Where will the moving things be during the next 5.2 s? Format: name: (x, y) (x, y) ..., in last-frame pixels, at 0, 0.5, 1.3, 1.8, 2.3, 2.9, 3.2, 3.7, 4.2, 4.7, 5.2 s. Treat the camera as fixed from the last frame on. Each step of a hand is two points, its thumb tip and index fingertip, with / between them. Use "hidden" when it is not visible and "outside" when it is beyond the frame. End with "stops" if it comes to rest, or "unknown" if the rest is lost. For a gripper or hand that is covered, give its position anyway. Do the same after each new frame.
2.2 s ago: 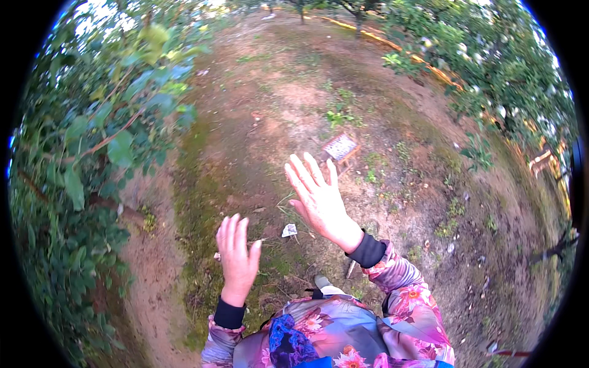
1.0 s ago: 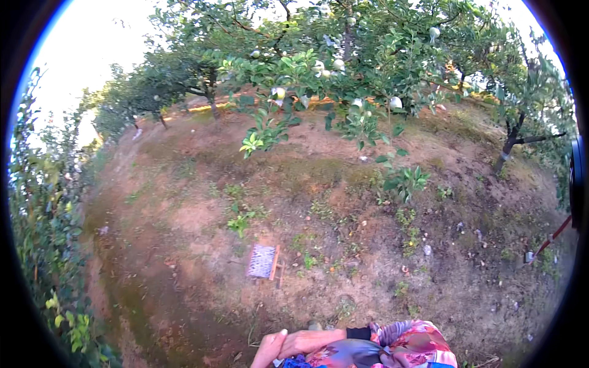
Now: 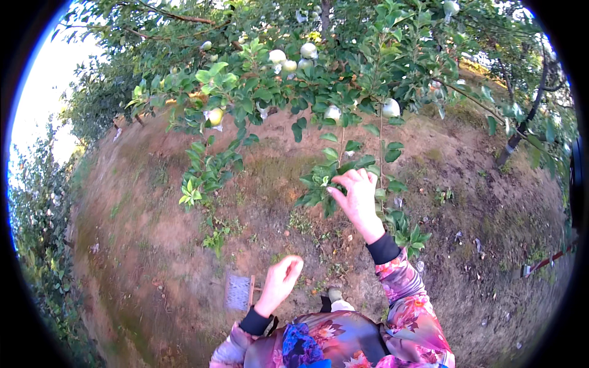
long apple shoot with dark leaves: (403, 232) (403, 232) (403, 232) (403, 232) (403, 232) (403, 232) (403, 232) (403, 232) (369, 236) (363, 229) (367, 229)
left hand: (300, 267)/(298, 263) (318, 214)/(316, 207) (320, 220)/(318, 210) (316, 217)/(315, 205) (318, 218)/(318, 205) (318, 219)/(316, 208) (316, 220)/(316, 212) (300, 216)/(299, 208) (356, 262)/(362, 234) (344, 230)/(345, 226) (350, 227)/(351, 222)
right hand: (334, 191)/(339, 180) (334, 205)/(333, 199) (345, 214)/(348, 211) (328, 208)/(331, 198) (339, 206)/(342, 200) (343, 209)/(347, 209) (335, 216)/(340, 212) (410, 240)/(433, 226) (375, 253)/(375, 247) (360, 251)/(362, 248) (353, 248)/(351, 247)

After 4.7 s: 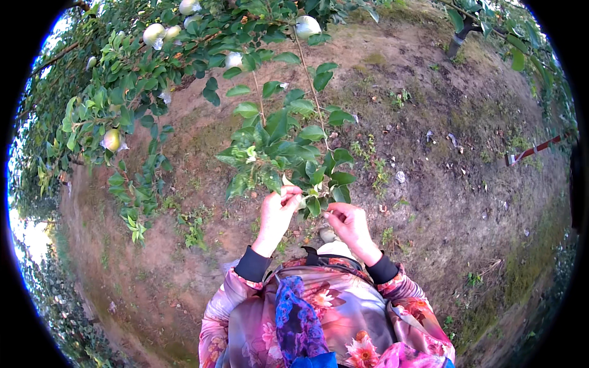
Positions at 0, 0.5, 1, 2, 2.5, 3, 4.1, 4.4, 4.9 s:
long apple shoot with dark leaves: (322, 184) (326, 184) (330, 190) (325, 188) (326, 187) (318, 181) (348, 172) stops
apple shoot with large curled leaves: hidden hidden hidden hidden hidden outside outside (277, 38) (292, 41)
left hand: (298, 197)/(299, 192) (303, 194)/(303, 187) (313, 216)/(309, 194) (316, 210)/(312, 207) (315, 209)/(309, 209) (311, 209)/(309, 208) (252, 209)/(252, 211) (222, 112)/(218, 107) (278, 53)/(276, 56)
right hand: (327, 214)/(329, 208) (318, 212)/(316, 212) (336, 210)/(347, 196) (329, 213)/(331, 207) (329, 213)/(329, 205) (321, 211)/(324, 205) outside (280, 47)/(267, 31) (292, 51)/(289, 33)

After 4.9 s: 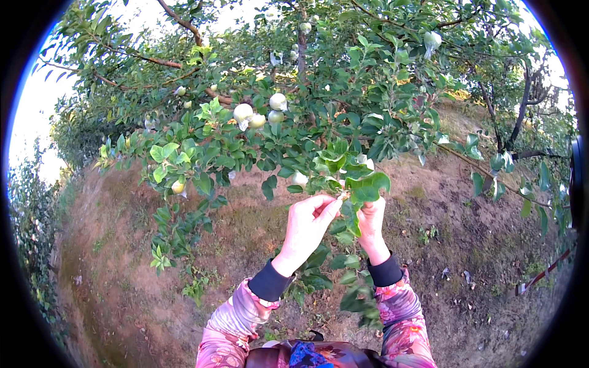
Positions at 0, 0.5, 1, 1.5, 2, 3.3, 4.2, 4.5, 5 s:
apple shoot with large curled leaves: (350, 182) (353, 186) (353, 181) (347, 180) (317, 176) (310, 183) (323, 189) (337, 195) (327, 105)
left hand: (338, 205)/(336, 204) (331, 206)/(329, 198) (316, 197)/(308, 185) (325, 203)/(317, 192) (310, 198)/(303, 196) (301, 208)/(294, 202) (302, 213)/(297, 211) (305, 224)/(299, 227) (267, 274)/(265, 271)
right hand: (347, 200)/(350, 186) (355, 199)/(353, 190) (361, 199)/(355, 185) (362, 198)/(356, 187) (335, 206)/(325, 188) (317, 206)/(315, 193) (323, 210)/(324, 195) (327, 213)/(329, 196) (294, 276)/(295, 275)

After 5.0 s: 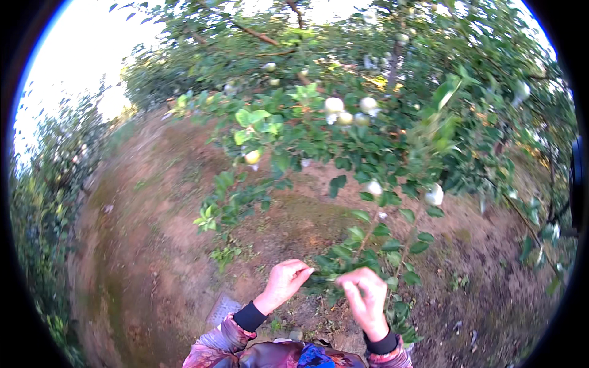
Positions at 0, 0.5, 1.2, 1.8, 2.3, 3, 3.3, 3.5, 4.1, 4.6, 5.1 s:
apple shoot with broad bright leaves: (253, 126) (253, 126) (253, 126) (253, 126) (253, 126) (253, 126) (253, 126) (253, 126) (253, 126) (252, 130) (239, 133)
left hand: (310, 271)/(309, 268) (260, 273)/(291, 296) (198, 255)/(209, 258) (212, 238)/(219, 241) (224, 222)/(231, 224) (206, 231)/(210, 231) (204, 235)/(207, 235) (203, 235)/(206, 235) (209, 230)/(212, 231) (216, 177)/(217, 170) (235, 153)/(234, 143)
right hand: (341, 283)/(342, 282) (260, 312)/(255, 324) (244, 184)/(253, 175) (254, 162)/(266, 152) (244, 164)/(254, 154) (245, 153)/(251, 136) (239, 155)/(239, 150) (240, 157)/(241, 154) (215, 185)/(215, 171) (254, 160)/(262, 149) (239, 173)/(235, 163)

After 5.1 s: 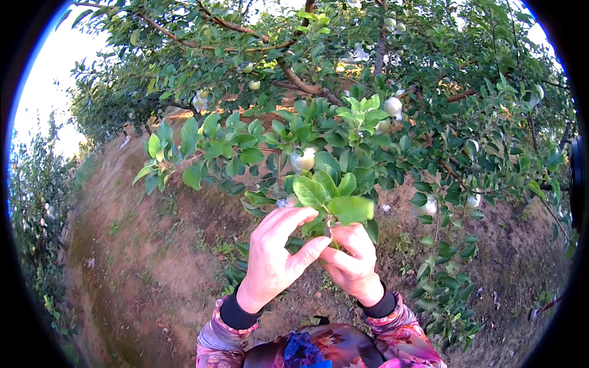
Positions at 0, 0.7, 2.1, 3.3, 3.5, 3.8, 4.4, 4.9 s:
apple shoot with broad bright leaves: (331, 204) (295, 220) (357, 192) stops
apple shoot with pale leaf rosette: (237, 301) (237, 301) (237, 301) (262, 308) (259, 308) (252, 308) (274, 314) (265, 306)
left hand: (323, 237)/(311, 214) (290, 237)/(288, 226) (240, 310)/(222, 293) (250, 307)/(250, 303) (248, 309)/(249, 304) (245, 308)/(246, 301) (248, 319)/(249, 316) (251, 322)/(258, 321)
right hand: (320, 255)/(318, 247) (309, 236)/(308, 227) (259, 282)/(251, 263) (271, 303)/(270, 301) (277, 302)/(275, 303) (285, 309)/(281, 303) (281, 305)/(278, 303) (280, 301)/(277, 302)

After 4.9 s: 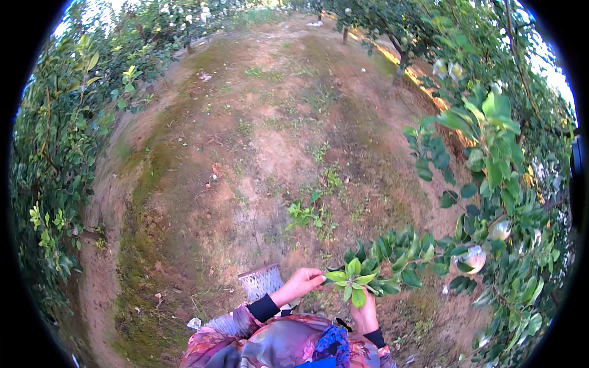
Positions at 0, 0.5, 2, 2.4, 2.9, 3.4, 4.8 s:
apple shoot with pale leaf rosette: (352, 281) (351, 262) (363, 297) stops
leafy apple branch with reddish stalks: (483, 133) (483, 133) (425, 195) (417, 196) (410, 194) (403, 191) (392, 193)
left hand: (327, 279)/(329, 282) (311, 269)/(315, 269) (409, 227)/(411, 220) (432, 229)/(433, 221) (432, 235)/(429, 223) (424, 228)/(428, 218) (414, 232)/(412, 227)
right hand: (359, 285)/(355, 281) (348, 271)/(340, 270) (424, 251)/(432, 244) (425, 260)/(433, 253) (424, 262)/(433, 255) (423, 262)/(432, 254) (440, 255)/(471, 240)

